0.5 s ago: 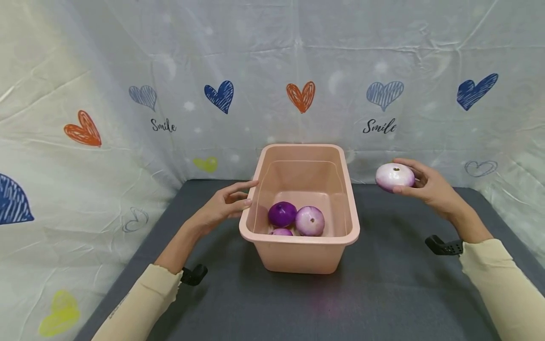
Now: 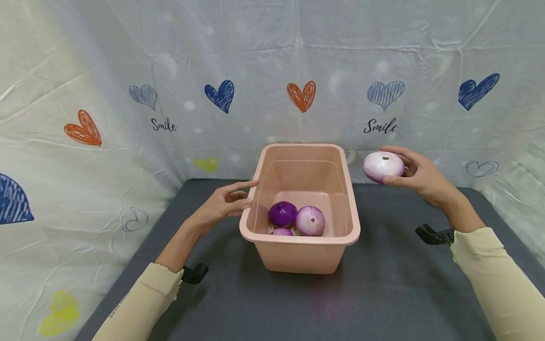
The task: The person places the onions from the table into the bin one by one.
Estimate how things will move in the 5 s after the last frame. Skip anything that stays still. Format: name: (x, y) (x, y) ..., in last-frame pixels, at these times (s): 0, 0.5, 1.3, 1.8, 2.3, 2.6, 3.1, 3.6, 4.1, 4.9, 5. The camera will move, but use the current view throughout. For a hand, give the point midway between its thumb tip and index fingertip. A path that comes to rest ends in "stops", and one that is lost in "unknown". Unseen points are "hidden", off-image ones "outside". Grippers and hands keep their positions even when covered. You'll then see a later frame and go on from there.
pale white-purple onion: (383, 167) (364, 163) (328, 174) (316, 209) stops
right hand: (362, 164) (342, 161) (315, 165) (338, 169) (366, 181) (378, 185) (399, 194) (429, 199) (430, 196) (422, 190) (421, 190)

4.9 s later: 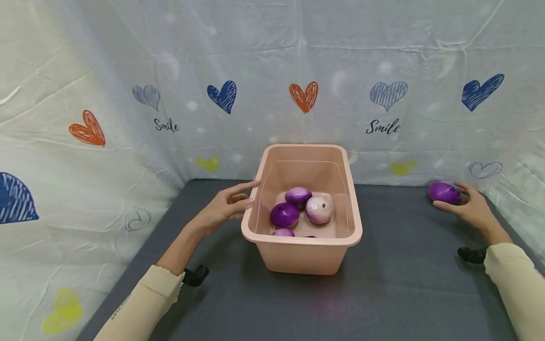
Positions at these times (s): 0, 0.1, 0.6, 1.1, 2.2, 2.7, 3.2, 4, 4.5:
deep purple onion: (444, 193) (444, 193) (442, 194) (442, 197) (423, 202) (405, 198) (387, 184) (356, 168) (337, 166)
right hand: (425, 191) (424, 191) (421, 191) (421, 195) (406, 200) (388, 196) (372, 182) (344, 168) (326, 167)

